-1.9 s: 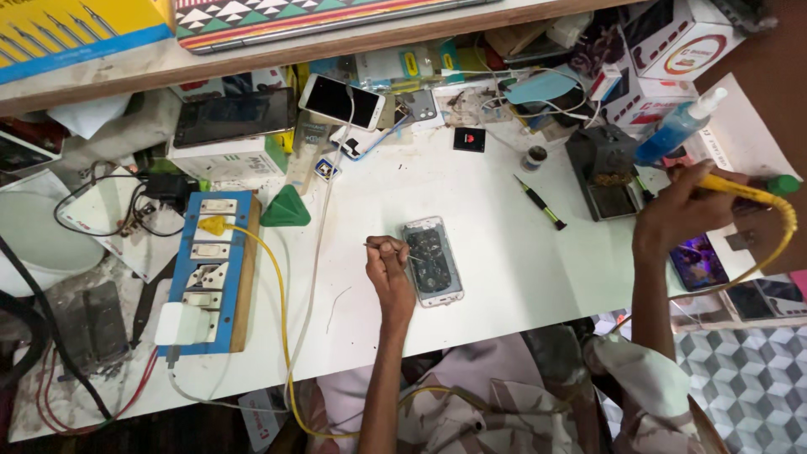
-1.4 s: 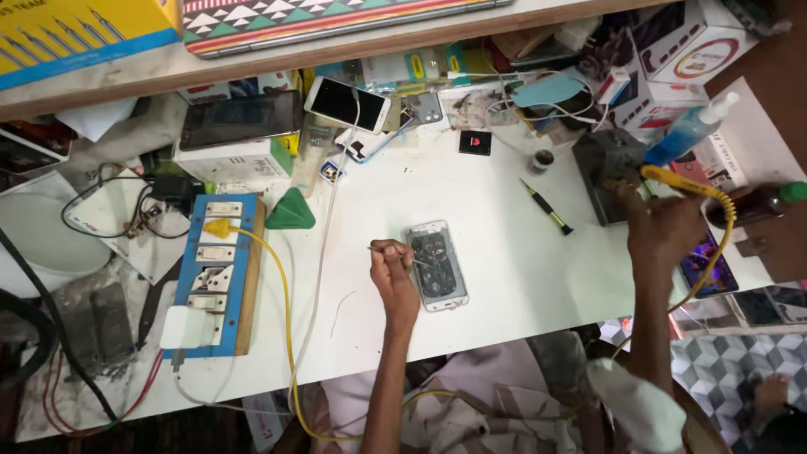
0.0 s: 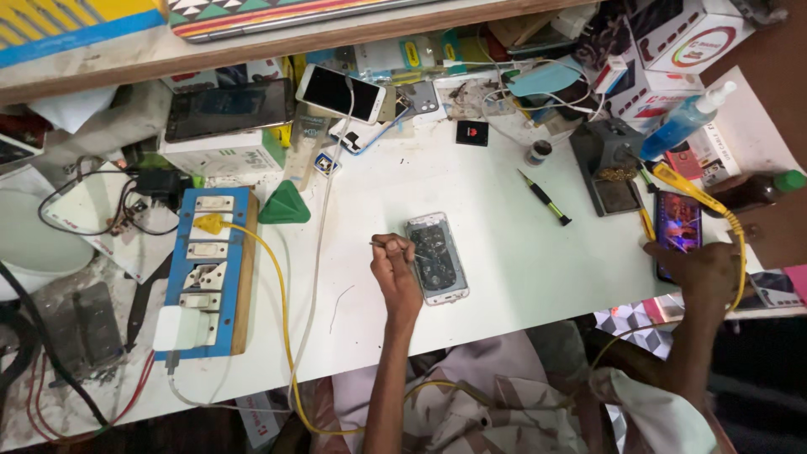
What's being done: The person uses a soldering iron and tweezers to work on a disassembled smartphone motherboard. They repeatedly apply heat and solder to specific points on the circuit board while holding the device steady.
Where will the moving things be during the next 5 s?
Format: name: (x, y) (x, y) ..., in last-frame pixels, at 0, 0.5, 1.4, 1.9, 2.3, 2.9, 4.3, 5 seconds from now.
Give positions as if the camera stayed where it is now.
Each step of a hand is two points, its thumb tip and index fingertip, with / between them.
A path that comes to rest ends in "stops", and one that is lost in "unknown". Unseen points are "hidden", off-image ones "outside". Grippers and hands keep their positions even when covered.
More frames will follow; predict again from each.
metal tweezers: (397, 250) (398, 247) (374, 238) stops
blue smartphone playing video: (678, 233) (661, 244) (544, 265) (524, 268) (509, 260) (499, 262) (525, 229) (306, 137)
green plastic phone stand: (285, 204) (285, 204) (285, 204) (294, 195) (303, 210) (315, 217) (255, 89) (219, 92)
left hand: (391, 239)/(402, 250) (391, 239)/(403, 248) (365, 275)/(394, 237) (305, 212)/(271, 199) (318, 214)/(284, 203) (328, 238)/(296, 213) (224, 141)/(248, 86) (233, 130)/(253, 145)
right hand: (638, 241)/(688, 251) (637, 253)/(650, 252) (535, 298)/(536, 278) (515, 299)/(519, 280) (500, 297)/(507, 268) (493, 309)/(488, 274) (555, 261)/(525, 216) (329, 173)/(312, 130)

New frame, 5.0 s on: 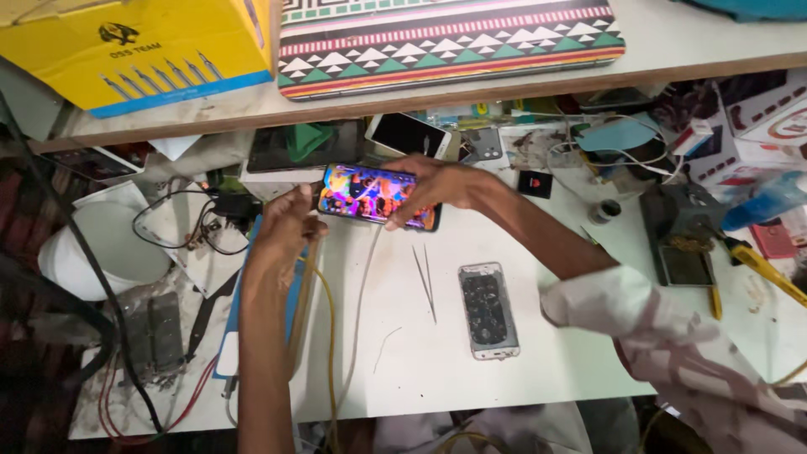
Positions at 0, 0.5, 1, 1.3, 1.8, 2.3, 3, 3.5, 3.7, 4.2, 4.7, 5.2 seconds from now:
blue smartphone playing video: (378, 197) (297, 140) (282, 142) (280, 140) (268, 151) (269, 145) (286, 138) (292, 142) (290, 141) (294, 140) stops
left hand: (308, 180)/(324, 193) (252, 129)/(254, 133) (235, 136)/(230, 128) (230, 145)/(225, 135) (207, 153)/(204, 142) (206, 136)/(217, 142) (205, 115)/(198, 102) (232, 125)/(225, 117) (222, 131)/(211, 102) (232, 114)/(210, 89) (226, 157)/(196, 155) (325, 278)/(307, 273)
right hand: (395, 231)/(380, 182) (328, 163)/(312, 123) (310, 127)/(298, 105) (297, 106)/(287, 70) (326, 130)/(307, 103) (294, 112)/(291, 91) (319, 91)/(327, 65) (324, 90)/(324, 70) (327, 91)/(324, 62) (287, 181)/(291, 108) (305, 197)/(307, 118) (305, 204)/(297, 124)

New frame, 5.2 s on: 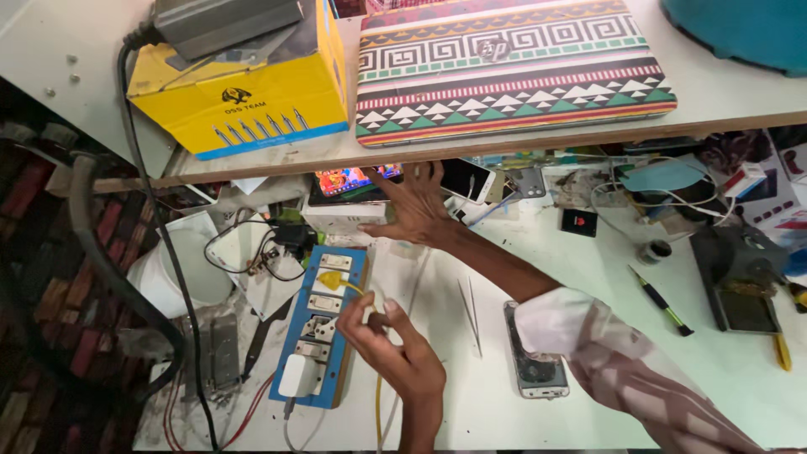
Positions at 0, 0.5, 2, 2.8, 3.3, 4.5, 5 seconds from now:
yellow soldering iron: (801, 298) (801, 298) outside outside outside (767, 411) (745, 391)
blue smartphone playing video: (361, 178) (366, 180) (366, 180) (359, 185) (360, 183) (374, 191) (374, 191)
disassembled white smartphone: (536, 354) (536, 354) (536, 354) (536, 354) (536, 354) (542, 358) (560, 358)
left hand: (391, 307)/(374, 302) (466, 361)/(463, 342) (468, 225)/(416, 210) (457, 178)/(398, 148) (457, 187)/(400, 154) (586, 404)/(522, 377) (552, 404)/(539, 351)
right hand: (364, 236)/(362, 163) (660, 361)/(672, 308) outside outside outside outside/(768, 393) (803, 399)/(750, 385)

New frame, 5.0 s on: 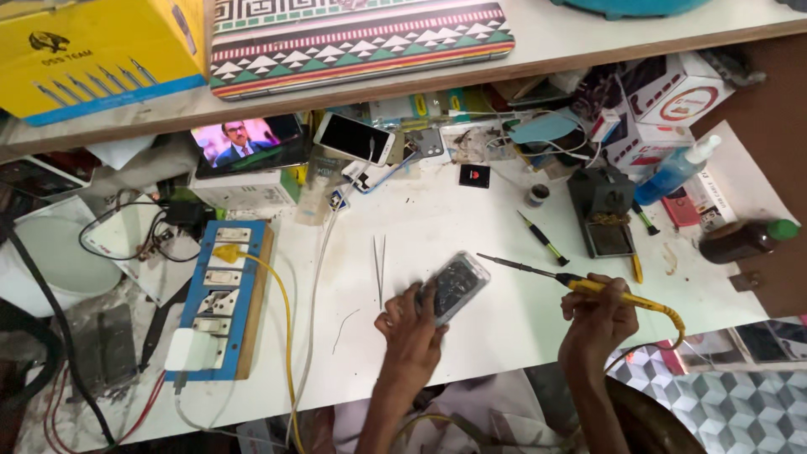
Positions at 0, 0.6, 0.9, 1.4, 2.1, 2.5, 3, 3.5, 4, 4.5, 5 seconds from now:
yellow soldering iron: (586, 286) (575, 293) (573, 303) (567, 302) (566, 301) (564, 306) (557, 306) (556, 301) stops
metal tweezers: (380, 270) (380, 270) (380, 263) (386, 274) (380, 264) (384, 293) (420, 291) (416, 290) (415, 293) (421, 281) (421, 286)
left hand: (443, 328)/(429, 283) (429, 323)/(425, 284) (391, 292)/(375, 284) (378, 284)/(376, 277) (385, 285)/(389, 286) (395, 297)/(397, 299) (420, 295)/(426, 291) (412, 286)/(428, 283) (409, 282)/(419, 289) (417, 269)/(432, 274) (419, 277)/(432, 281)
right hand: (624, 283)/(592, 281) (610, 282)/(581, 292) (606, 289)/(578, 299) (600, 287)/(573, 296) (588, 286)/(572, 299) (589, 290)/(574, 304) (579, 289)/(566, 299) (575, 284)/(560, 296) stops

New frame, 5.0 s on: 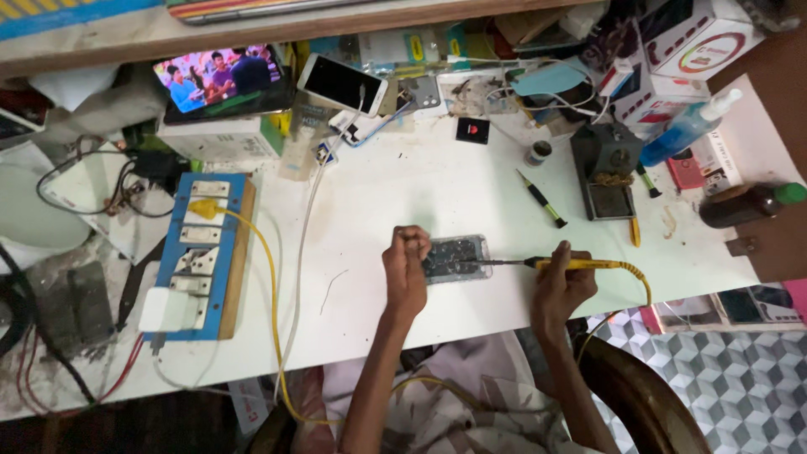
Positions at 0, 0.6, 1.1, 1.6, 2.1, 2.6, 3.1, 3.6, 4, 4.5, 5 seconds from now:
left hand: (411, 237)/(425, 241) (411, 243)/(418, 251) (415, 248)/(422, 256) (407, 245)/(413, 255) stops
right hand: (565, 246)/(555, 260) (561, 254)/(555, 265) (564, 259)/(559, 268) (569, 255)/(561, 265) (568, 258)/(561, 267) (556, 232)/(549, 244) (560, 233)/(551, 246) (579, 243)/(569, 253) (570, 242)/(559, 251) (563, 237)/(553, 246) (560, 237)/(549, 248)

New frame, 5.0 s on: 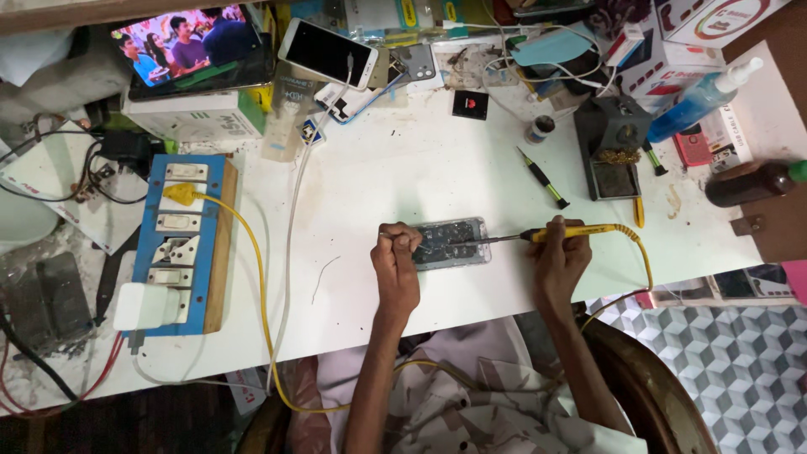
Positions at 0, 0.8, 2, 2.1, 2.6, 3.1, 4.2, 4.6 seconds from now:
yellow soldering iron: (542, 235) (550, 238) (549, 239) (547, 239) (546, 238) (542, 237) (545, 245) (537, 259)
right hand: (559, 218)/(548, 229) (568, 221)/(557, 230) (566, 223)/(556, 234) (564, 223)/(554, 235) (562, 220)/(550, 234) (556, 221)/(544, 230) (561, 232)/(554, 239) (551, 246)/(549, 252)

